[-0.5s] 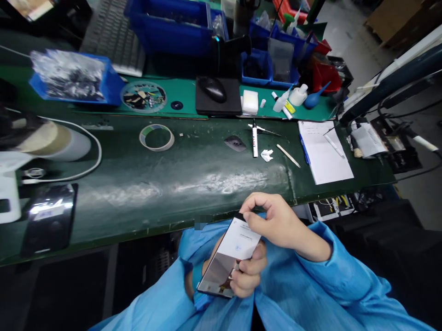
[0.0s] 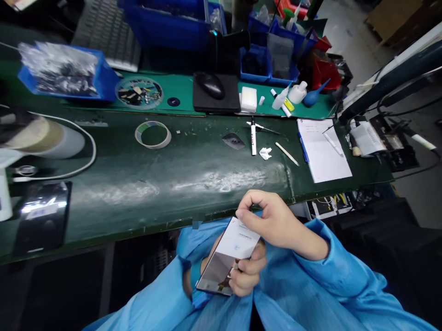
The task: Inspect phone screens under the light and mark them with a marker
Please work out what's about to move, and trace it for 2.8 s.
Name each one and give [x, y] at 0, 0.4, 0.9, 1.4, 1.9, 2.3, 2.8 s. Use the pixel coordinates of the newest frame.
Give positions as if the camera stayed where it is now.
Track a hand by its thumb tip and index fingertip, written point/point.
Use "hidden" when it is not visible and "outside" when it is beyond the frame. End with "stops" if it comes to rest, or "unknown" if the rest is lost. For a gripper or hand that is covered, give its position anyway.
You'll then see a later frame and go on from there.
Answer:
black phone with white label: [228, 256] [227, 255] [224, 253] [224, 251] [220, 241] [219, 179] hidden
left hand: [251, 235]/[252, 259] [250, 235]/[249, 259] [240, 241]/[241, 256] [238, 241]/[237, 254] [229, 210]/[233, 226] [216, 151]/[219, 157] unknown
right hand: [237, 213]/[243, 218] [247, 217]/[243, 220] [251, 201]/[244, 205] [256, 196]/[251, 196] [260, 197]/[255, 208] [250, 177]/[238, 157] unknown

